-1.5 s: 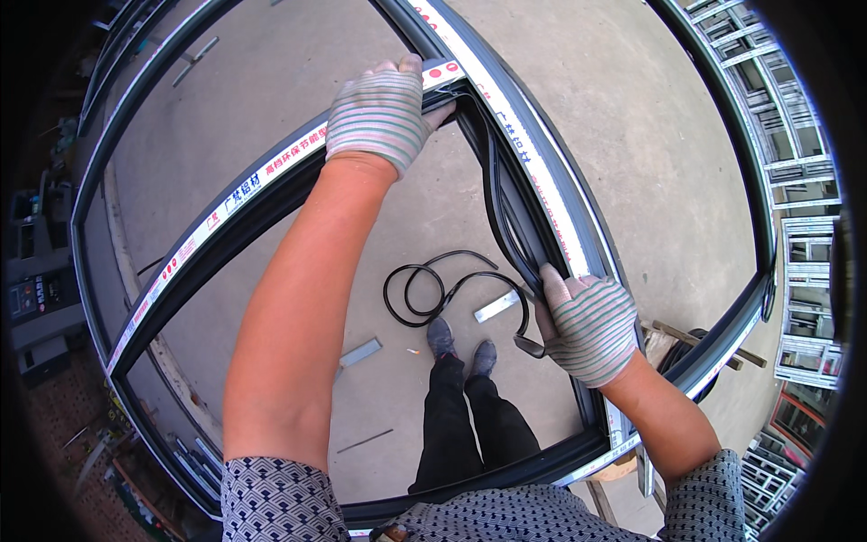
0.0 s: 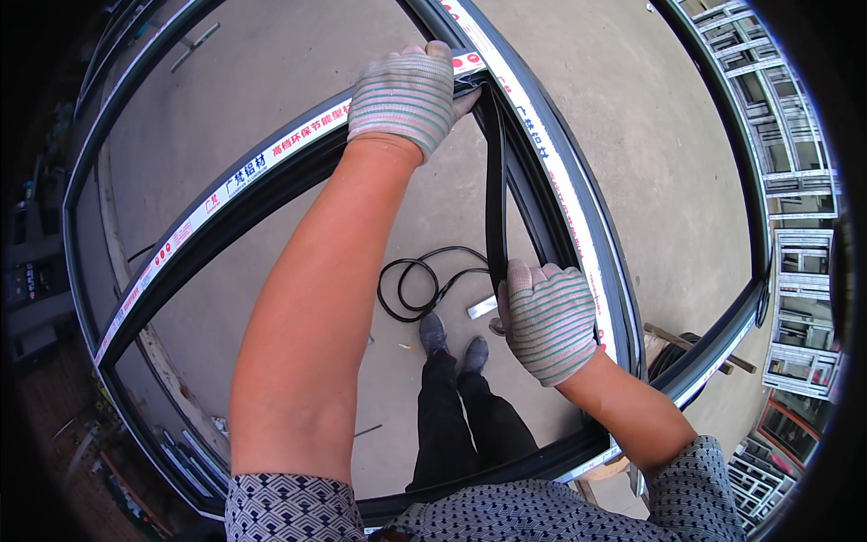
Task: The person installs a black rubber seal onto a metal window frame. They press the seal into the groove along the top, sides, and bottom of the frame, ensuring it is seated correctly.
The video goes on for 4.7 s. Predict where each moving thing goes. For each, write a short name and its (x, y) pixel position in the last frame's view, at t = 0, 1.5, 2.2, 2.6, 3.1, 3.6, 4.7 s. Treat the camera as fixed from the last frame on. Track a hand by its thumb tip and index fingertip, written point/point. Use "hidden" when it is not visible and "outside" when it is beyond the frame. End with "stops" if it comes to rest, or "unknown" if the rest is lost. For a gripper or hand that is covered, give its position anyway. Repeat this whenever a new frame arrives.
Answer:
black rubber seal strip: (496, 203) (497, 191) (495, 201) (499, 204) (508, 213) (519, 229) (532, 198)
left hand: (471, 93)/(430, 55) (474, 93)/(452, 43) (490, 104)/(478, 109) (482, 103)/(483, 110) stops
right hand: (512, 292)/(516, 280) (508, 251)/(520, 217) (503, 249)/(517, 221) (501, 253)/(516, 222) (504, 250)/(521, 229) (511, 270)/(526, 274) (534, 260)/(547, 269)

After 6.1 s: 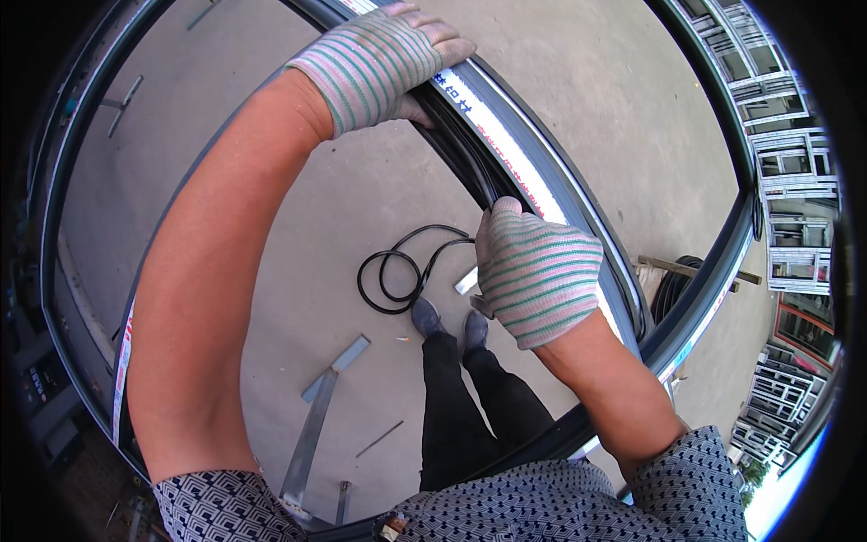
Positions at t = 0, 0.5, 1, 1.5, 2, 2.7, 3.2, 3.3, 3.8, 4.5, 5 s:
black rubber seal strip: (477, 165) (474, 164) (472, 162) (475, 162) (469, 168) (493, 217) (488, 228) (488, 229) (511, 233) (500, 243) (502, 218)
left hand: (410, 96)/(470, 42) (397, 84)/(450, 34) (383, 67)/(433, 12) (362, 49)/(425, 9) (431, 143)/(413, 120) (486, 160)/(479, 179) (490, 158)/(480, 172) (492, 158)/(482, 171) (493, 158)/(483, 168) (489, 166)/(490, 159) (526, 220)/(502, 195)
right hand: (492, 225)/(511, 235) (493, 223)/(511, 233) (498, 235)/(513, 228) (499, 237)/(512, 232) (494, 232)/(510, 231) (484, 268)/(508, 262) (454, 289)/(482, 246) (450, 278)/(471, 248) (497, 274)/(506, 274) (459, 152)/(519, 88) (479, 154)/(514, 74)

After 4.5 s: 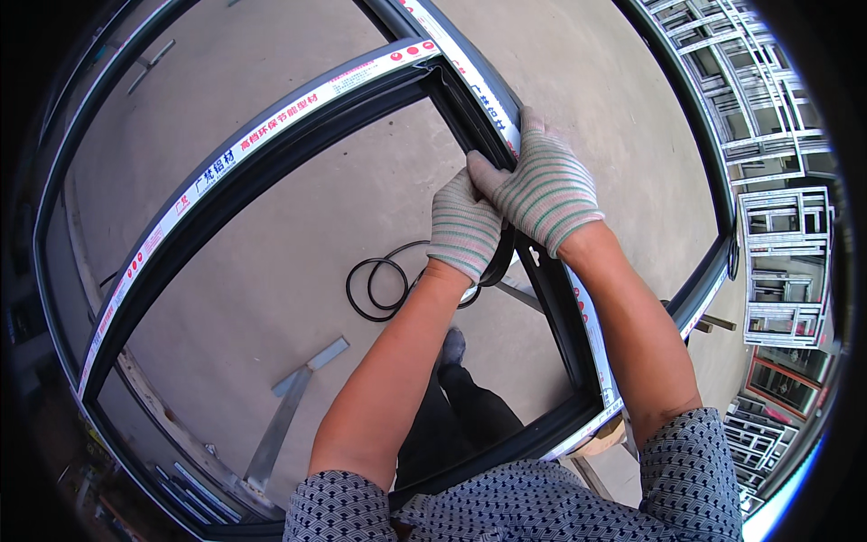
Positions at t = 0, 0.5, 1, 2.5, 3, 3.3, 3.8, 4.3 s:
black rubber seal strip: (505, 247) (508, 227) (510, 235) (509, 210) (510, 200) (507, 202) (503, 212) (503, 213)
left hand: (505, 180)/(506, 176) (528, 232)/(510, 208) (532, 240)/(513, 205) (517, 224)/(495, 211) (519, 208)/(507, 203) (519, 208)/(508, 203) (517, 207)/(506, 188) (518, 207)/(506, 195)
right hand: (485, 162)/(540, 120) (498, 169)/(538, 108) (507, 167)/(536, 112) (467, 102)/(497, 78) (466, 108)/(496, 80) (474, 123)/(500, 80) (470, 121)/(502, 91) (469, 122)/(502, 96)

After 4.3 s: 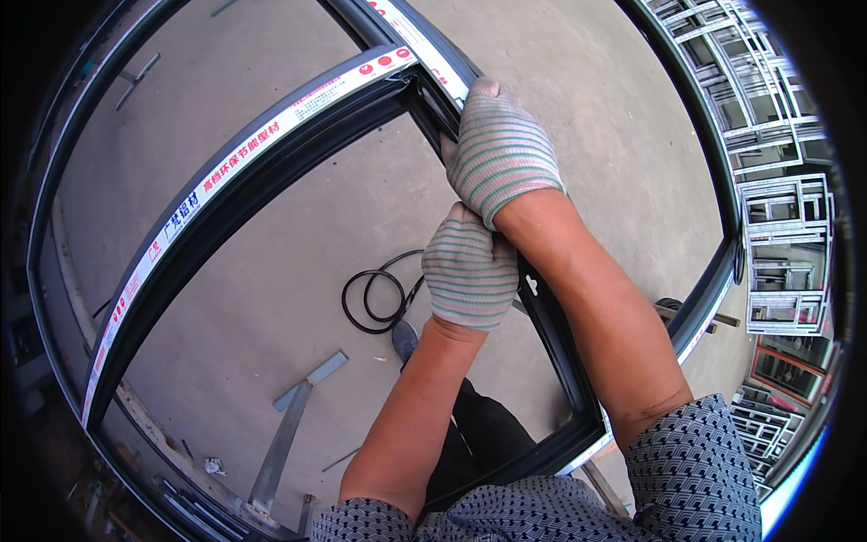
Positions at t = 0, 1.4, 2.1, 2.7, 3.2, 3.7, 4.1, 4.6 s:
black rubber seal strip: (493, 236) (490, 229) (493, 267) (524, 271) (527, 281) (539, 285) (542, 286) (547, 294)
left hand: (509, 229)/(496, 217) (505, 227)/(492, 220) (502, 319)/(480, 295) (538, 317)/(518, 313) (535, 337)/(522, 298) (542, 333)/(526, 287) (543, 332)/(529, 285) (550, 329)/(535, 289)
right hand: (452, 135)/(487, 103) (464, 145)/(497, 107) (463, 139)/(498, 104) (467, 134)/(493, 107) (462, 135)/(492, 101) (458, 135)/(494, 89) (454, 133)/(492, 83) (470, 165)/(507, 109)

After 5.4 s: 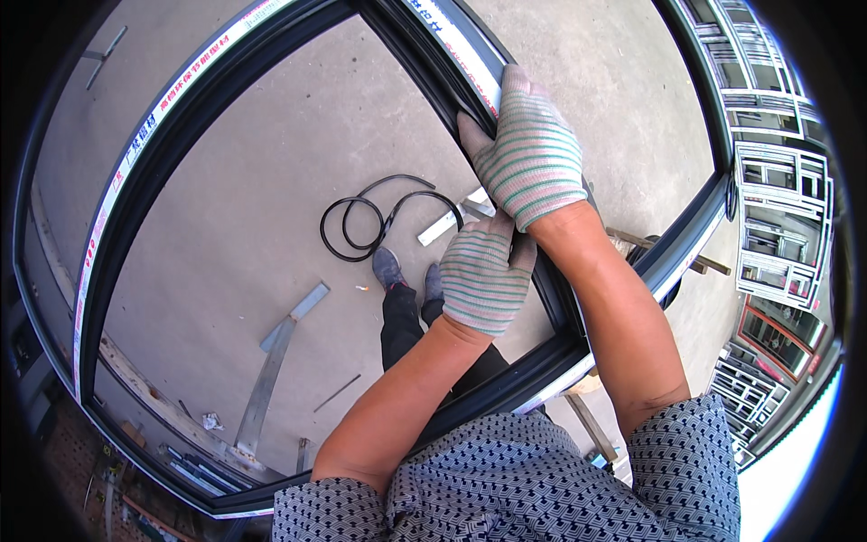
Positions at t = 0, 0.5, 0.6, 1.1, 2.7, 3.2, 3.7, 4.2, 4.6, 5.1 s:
black rubber seal strip: (516, 241) (517, 235) (515, 235) (509, 235) (495, 235) (489, 217) (486, 253) (466, 242) (461, 245) (522, 256)
left hand: (523, 240)/(511, 223) (523, 236)/(508, 198) (524, 235)/(508, 195) (520, 232)/(512, 207) (506, 233)/(503, 214) (500, 218)/(491, 189) (486, 198)/(465, 161) (480, 181)/(468, 155) (482, 179)/(476, 156) (496, 307)/(499, 273)
right hand: (466, 118)/(514, 72) (457, 108)/(505, 76) (456, 108)/(504, 74) (461, 115)/(506, 68) (454, 101)/(493, 64) (452, 116)/(496, 69) (524, 276)/(559, 221) (469, 288)/(489, 246) (467, 296)/(471, 289) (503, 284)/(513, 291)

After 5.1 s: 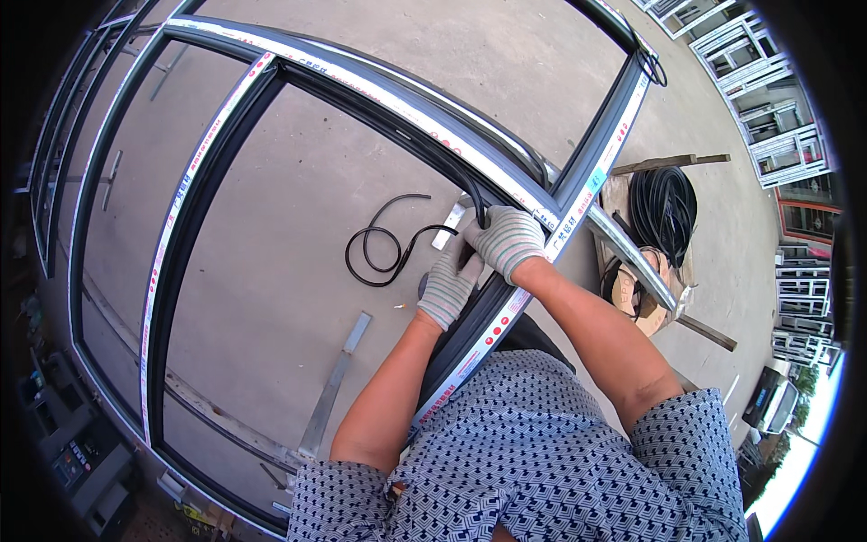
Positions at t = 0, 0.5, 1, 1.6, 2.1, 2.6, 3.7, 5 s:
black rubber seal strip: (477, 201) (474, 203) (471, 227) (473, 225) (478, 222) (482, 218) (488, 202) (481, 198)
right hand: (467, 226)/(485, 233) (461, 220)/(484, 232) (448, 170)/(459, 117) (448, 166)/(460, 120) (440, 156)/(454, 111) (428, 147)/(441, 105) (400, 127)/(418, 90) (359, 103)/(373, 69)

